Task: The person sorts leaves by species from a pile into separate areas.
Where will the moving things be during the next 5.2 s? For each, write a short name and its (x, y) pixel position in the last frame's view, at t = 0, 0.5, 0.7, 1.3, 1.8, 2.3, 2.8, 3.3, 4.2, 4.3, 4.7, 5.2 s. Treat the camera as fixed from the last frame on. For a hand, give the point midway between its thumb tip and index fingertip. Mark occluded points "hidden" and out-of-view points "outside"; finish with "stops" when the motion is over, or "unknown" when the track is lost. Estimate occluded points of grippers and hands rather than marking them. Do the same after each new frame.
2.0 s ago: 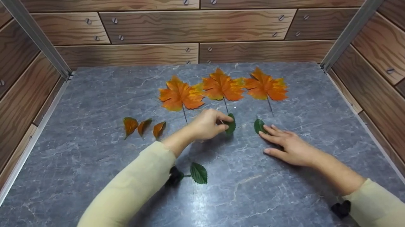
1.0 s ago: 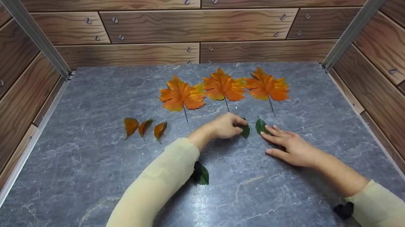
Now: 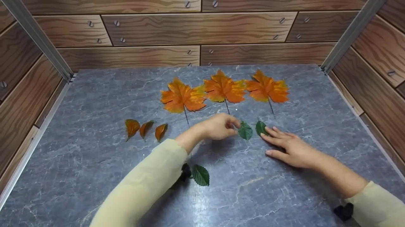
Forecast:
small green leaf: (201, 175) (201, 175) (201, 175) (201, 175) (200, 175) (202, 175) (206, 164) (212, 152) (213, 137) (214, 137) (218, 135) (225, 128)
left hand: (243, 133) (220, 158) (211, 162) (201, 169) (201, 169) (201, 169) (203, 160) (210, 150) (217, 131) (218, 129) (223, 128) (228, 123)

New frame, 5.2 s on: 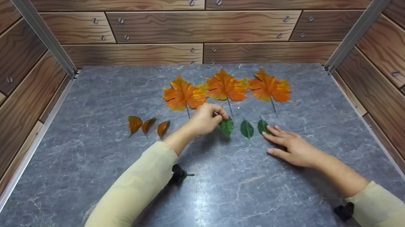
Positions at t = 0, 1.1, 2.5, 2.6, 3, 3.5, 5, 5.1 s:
small green leaf: (180, 177) (180, 177) (180, 177) (180, 177) (180, 177) (176, 175) (209, 132) (211, 131)
left hand: (230, 121) (235, 127) (206, 153) (201, 159) (188, 171) (186, 177) (219, 133) (221, 132)

